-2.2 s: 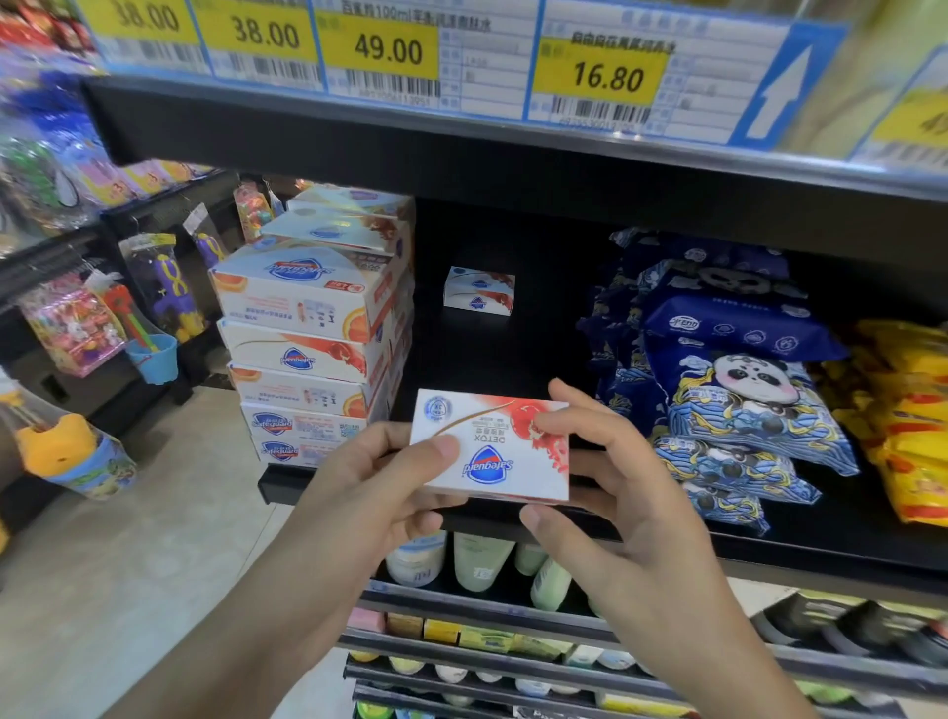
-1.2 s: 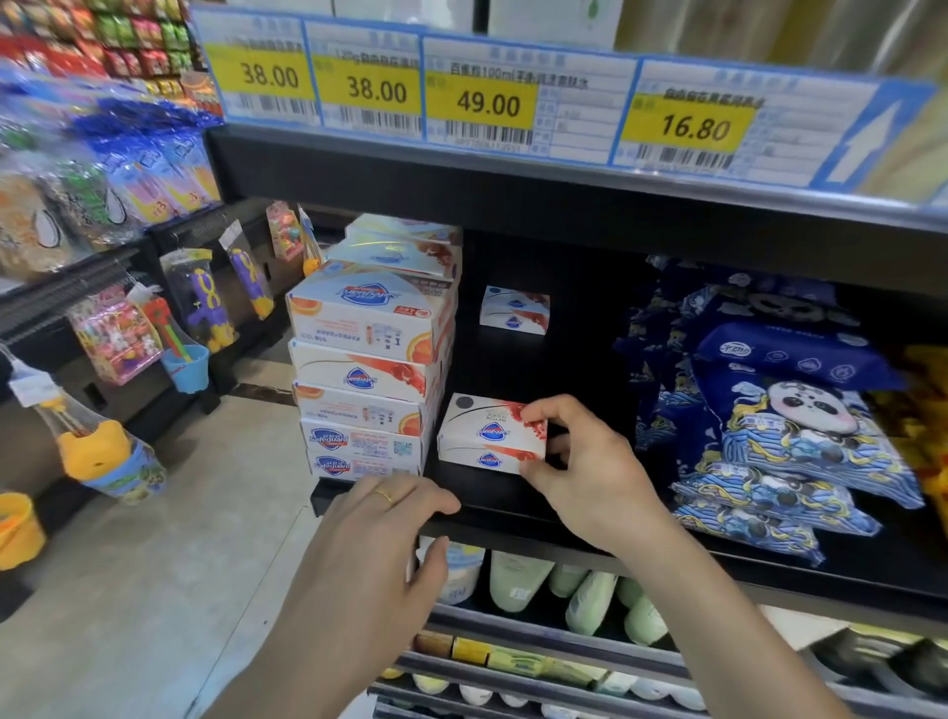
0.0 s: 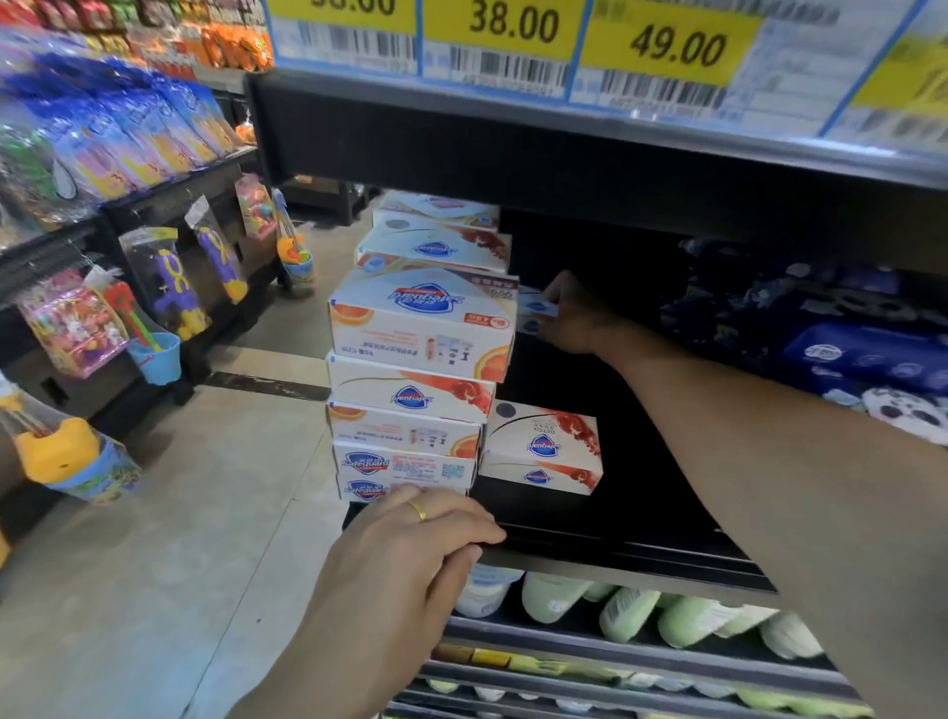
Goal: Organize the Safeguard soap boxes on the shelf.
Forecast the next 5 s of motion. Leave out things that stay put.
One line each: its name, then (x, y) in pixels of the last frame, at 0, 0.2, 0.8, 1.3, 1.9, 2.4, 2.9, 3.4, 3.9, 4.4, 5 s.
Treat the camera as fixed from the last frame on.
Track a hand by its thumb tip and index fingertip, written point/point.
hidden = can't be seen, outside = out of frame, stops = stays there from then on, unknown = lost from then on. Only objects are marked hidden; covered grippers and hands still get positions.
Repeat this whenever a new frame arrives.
white and red Safeguard soap box: (539, 310) (536, 321) (609, 454) (672, 541) (685, 548) (662, 530) (633, 521) (668, 518) (660, 549) (629, 523) (636, 503)
left hand: (473, 561)/(507, 538) (472, 560)/(509, 536) (532, 540)/(525, 513) (581, 552)/(554, 475) (594, 574)/(616, 465) (585, 560)/(576, 475) (553, 517)/(565, 496) (504, 516)/(533, 446) (607, 581)/(609, 494) (580, 530)/(567, 471) (502, 452)/(531, 478)
right hand: (532, 329)/(547, 301) (540, 345)/(552, 305) (609, 516)/(627, 446) (687, 609)/(733, 572) (754, 545)/(680, 508) (771, 574)/(699, 470) (698, 602)/(687, 530) (773, 583)/(710, 492) (743, 558)/(666, 518) (662, 629)/(728, 482) (647, 559)/(668, 505)

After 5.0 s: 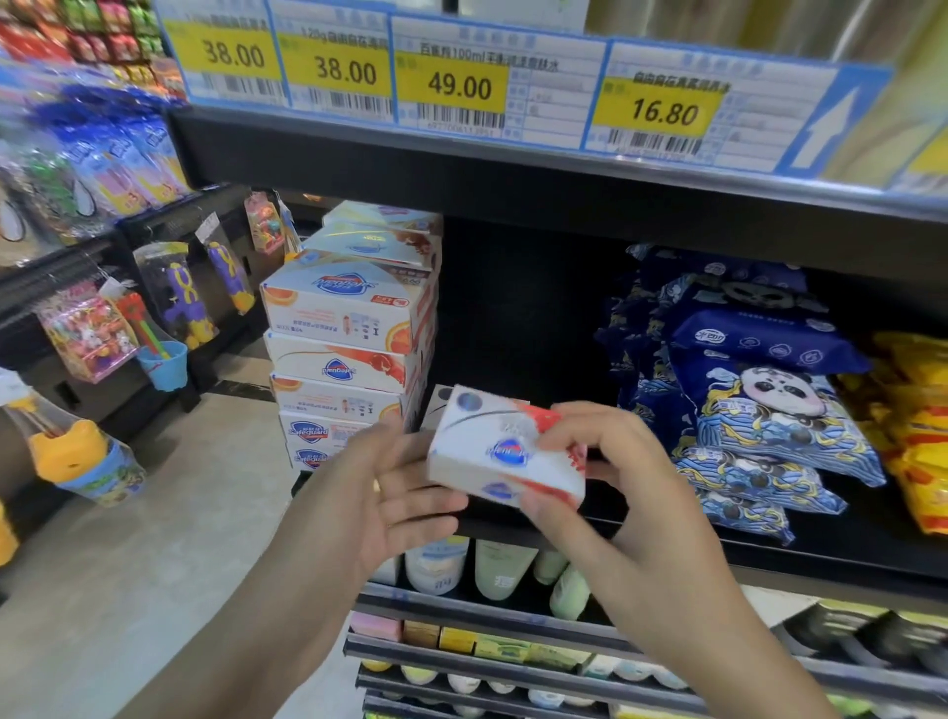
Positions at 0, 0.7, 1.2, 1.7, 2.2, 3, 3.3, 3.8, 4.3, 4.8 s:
white and red Safeguard soap box: (440, 405) (483, 410) (494, 360) (500, 330) (498, 325) (481, 322) stops
white and red Safeguard soap box: (508, 451) (499, 320) (497, 303) (496, 298) (494, 296) (466, 293) stops
white and orange Safeguard soap box: (347, 298) (347, 298) (347, 298) (347, 298) (347, 298) (347, 298) (345, 300) (473, 311) (514, 328) (534, 308)
white and red Safeguard soap box: (341, 365) (341, 365) (341, 365) (341, 365) (341, 365) (341, 365) (341, 365) (342, 343) (332, 348) (322, 337)
left hand: (412, 416)/(442, 441) (483, 470)/(491, 442) (532, 417)/(523, 342) (553, 358)/(530, 311) (548, 355)/(524, 313) (296, 390)/(269, 304) (318, 359)/(250, 244) (321, 359)/(301, 274) (304, 369)/(299, 309) (295, 383)/(262, 305)
right hand: (523, 502)/(536, 453) (512, 327)/(512, 292) (513, 320)/(509, 287) (511, 286)/(511, 287) (502, 284)/(500, 294) (357, 341)/(381, 255) (368, 344)/(378, 270) (491, 363)/(501, 295) (530, 371)/(546, 316) (548, 337)/(550, 276)

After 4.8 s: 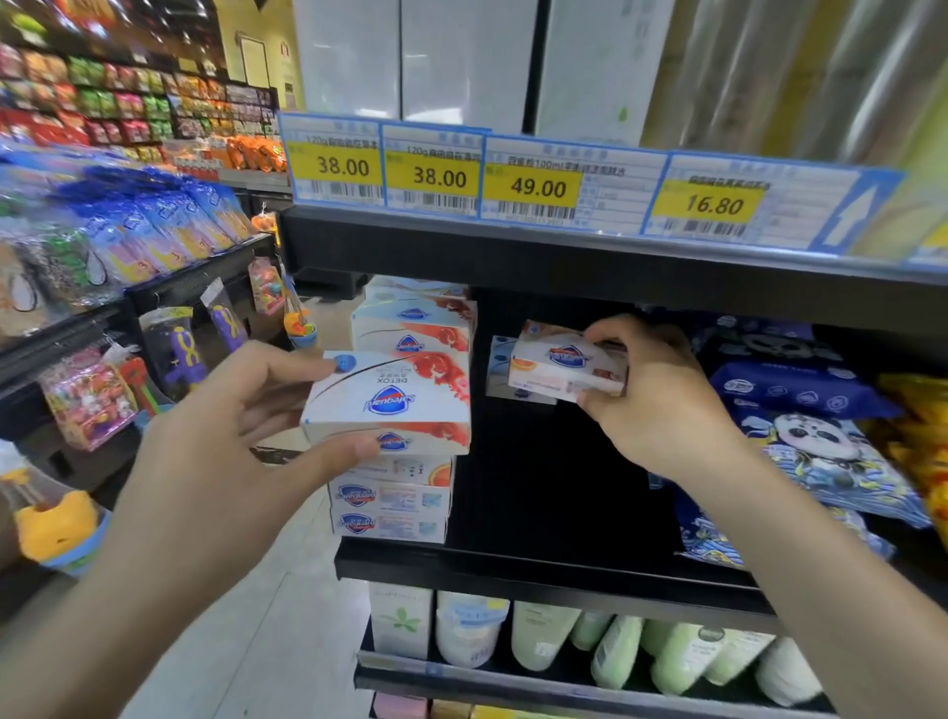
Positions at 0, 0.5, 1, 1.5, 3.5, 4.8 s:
white and orange Safeguard soap box: (569, 365) (535, 322) (519, 335) (522, 335) hidden hidden
white and red Safeguard soap box: (390, 402) (622, 513) (548, 410) (539, 405) (532, 415) hidden
white and red Safeguard soap box: (413, 326) (413, 326) (413, 326) (413, 326) (546, 360) (528, 375)
white and orange Safeguard soap box: (400, 468) (400, 468) (400, 468) (400, 468) (587, 523) (543, 437)
left hand: (370, 448)/(337, 374) (618, 551)/(596, 483) (521, 422)/(522, 389) (508, 407)/(508, 377) (659, 639)/(563, 469) (600, 464)/(530, 403)
right hand: (584, 391)/(582, 334) (559, 335)/(552, 325) (541, 344)/(540, 336) (546, 345)/(546, 336) (570, 389)/(565, 343) (546, 379)/(549, 334)

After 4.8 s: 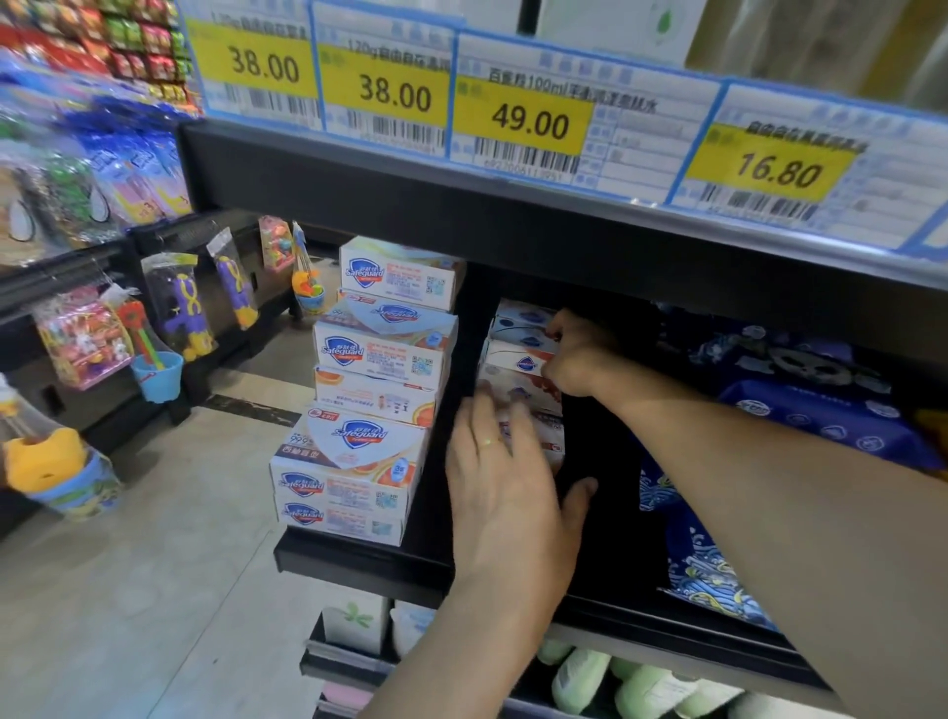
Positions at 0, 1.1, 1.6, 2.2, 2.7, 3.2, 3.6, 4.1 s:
white and orange Safeguard soap box: (385, 342) (375, 338) (527, 346) (522, 376) (523, 369) (522, 368) hidden hidden
white and orange Safeguard soap box: (350, 458) (348, 460) (442, 539) (525, 500) (512, 459) (515, 465) (505, 485) (505, 485)
white and orange Safeguard soap box: (344, 520) (344, 520) (344, 520) (344, 520) (344, 520) (344, 520) (344, 520) (358, 493)
left hand: (587, 478)/(517, 399) (406, 490)/(321, 414) (538, 635)/(429, 431) (581, 526)/(497, 450) (562, 503)/(485, 437) (574, 504)/(487, 425) (452, 514)/(379, 415) (398, 525)/(321, 439)
right hand: (541, 373)/(551, 323) (394, 358)/(424, 320) (541, 373)/(564, 324) (541, 396)/(544, 359) (543, 386)/(544, 346) (548, 392)/(546, 348) (412, 366)/(433, 336) (394, 403)/(427, 363)

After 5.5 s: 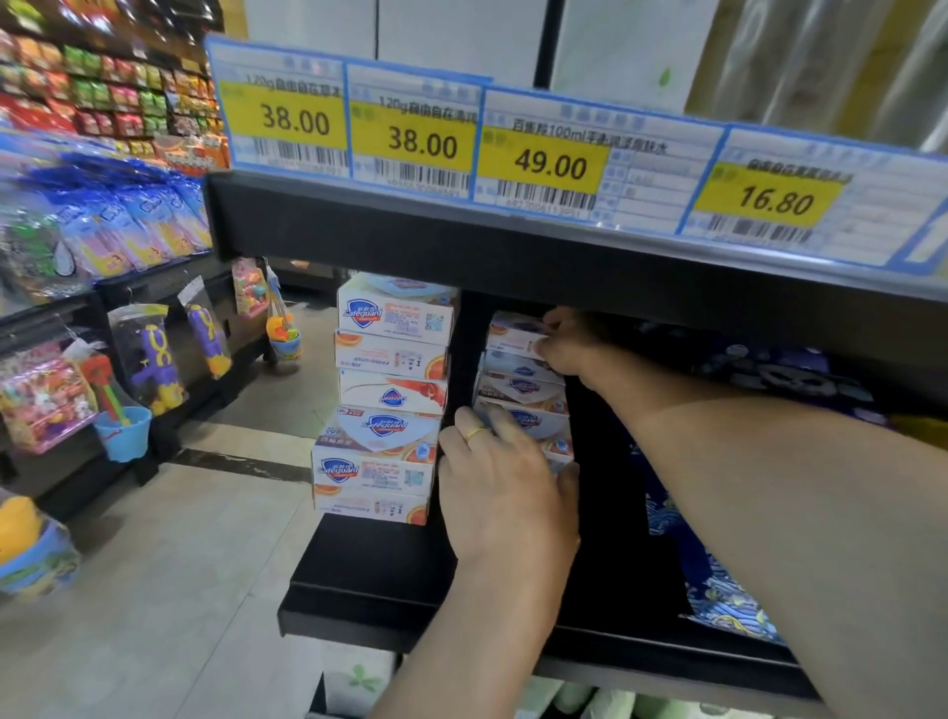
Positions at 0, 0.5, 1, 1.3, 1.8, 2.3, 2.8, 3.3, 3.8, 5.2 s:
white and orange Safeguard soap box: (397, 310) (397, 310) (398, 308) (411, 307) (520, 327) (527, 352) (525, 348) hidden hidden hidden
white and orange Safeguard soap box: (376, 452) (376, 452) (385, 443) (381, 445) (510, 479) (519, 475) (518, 475) (531, 507) stops
white and orange Safeguard soap box: (391, 357) (391, 357) (391, 357) (391, 357) (391, 357) (391, 357) (391, 357) (387, 340) (386, 338) (531, 365)
white and orange Safeguard soap box: (372, 504) (372, 504) (372, 504) (372, 504) (372, 504) (372, 504) (372, 504) (374, 473) (382, 478) (526, 418)
left hand: (574, 451)/(479, 393) (584, 465)/(503, 385) (444, 459)/(357, 401) (438, 462)/(349, 393) (599, 522)/(485, 403) (589, 503)/(481, 419) (604, 503)/(485, 403) (406, 499)/(372, 426) (434, 490)/(375, 429) (570, 429)/(501, 341)
right hand: (548, 343)/(547, 335) (531, 315)/(528, 330) (383, 311)/(407, 317) (403, 321)/(419, 316) (522, 336)/(537, 323) (541, 366)/(535, 334) (542, 361)/(534, 330) (403, 346)/(417, 329) (398, 359)/(402, 321) (534, 386)/(528, 361)

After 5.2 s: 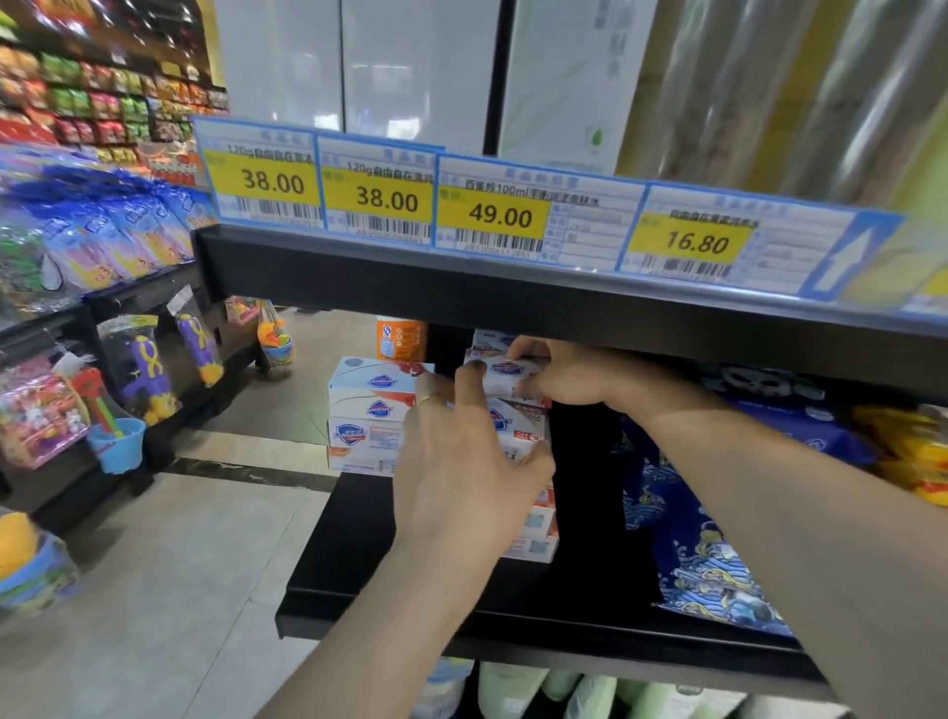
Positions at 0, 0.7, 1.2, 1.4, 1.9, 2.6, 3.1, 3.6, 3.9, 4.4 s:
white and orange Safeguard soap box: (508, 375) (498, 373) hidden hidden hidden (492, 420) (492, 420) (492, 420) (492, 420) hidden
white and orange Safeguard soap box: (504, 427) (505, 418) (496, 467) (496, 467) (496, 467) (496, 467) (496, 467) (496, 467) (496, 467) hidden
white and red Safeguard soap box: (379, 390) (379, 390) (380, 389) (380, 389) (381, 384) (508, 361) (513, 365) (509, 336) (511, 333) hidden
white and orange Safeguard soap box: (369, 437) (369, 437) (375, 436) (379, 435) (382, 435) (452, 466) (511, 467) (511, 468) (529, 470) (529, 474)
left hand: (545, 435)/(480, 354) (559, 423)/(500, 359) (401, 456)/(325, 388) (416, 453)/(315, 369) (426, 424)/(304, 354) (519, 520)/(393, 392) (578, 494)/(441, 400) (535, 508)/(450, 421) (526, 505)/(468, 428) (353, 490)/(317, 424)
right hand: (515, 392)/(509, 369) (526, 370)/(511, 378) (393, 398)/(389, 359) (386, 406)/(391, 367) (392, 399)/(386, 363) (499, 379)/(514, 354) (523, 380)/(507, 356) (521, 340)/(512, 326) (521, 337)/(521, 331) (395, 357)/(388, 359)

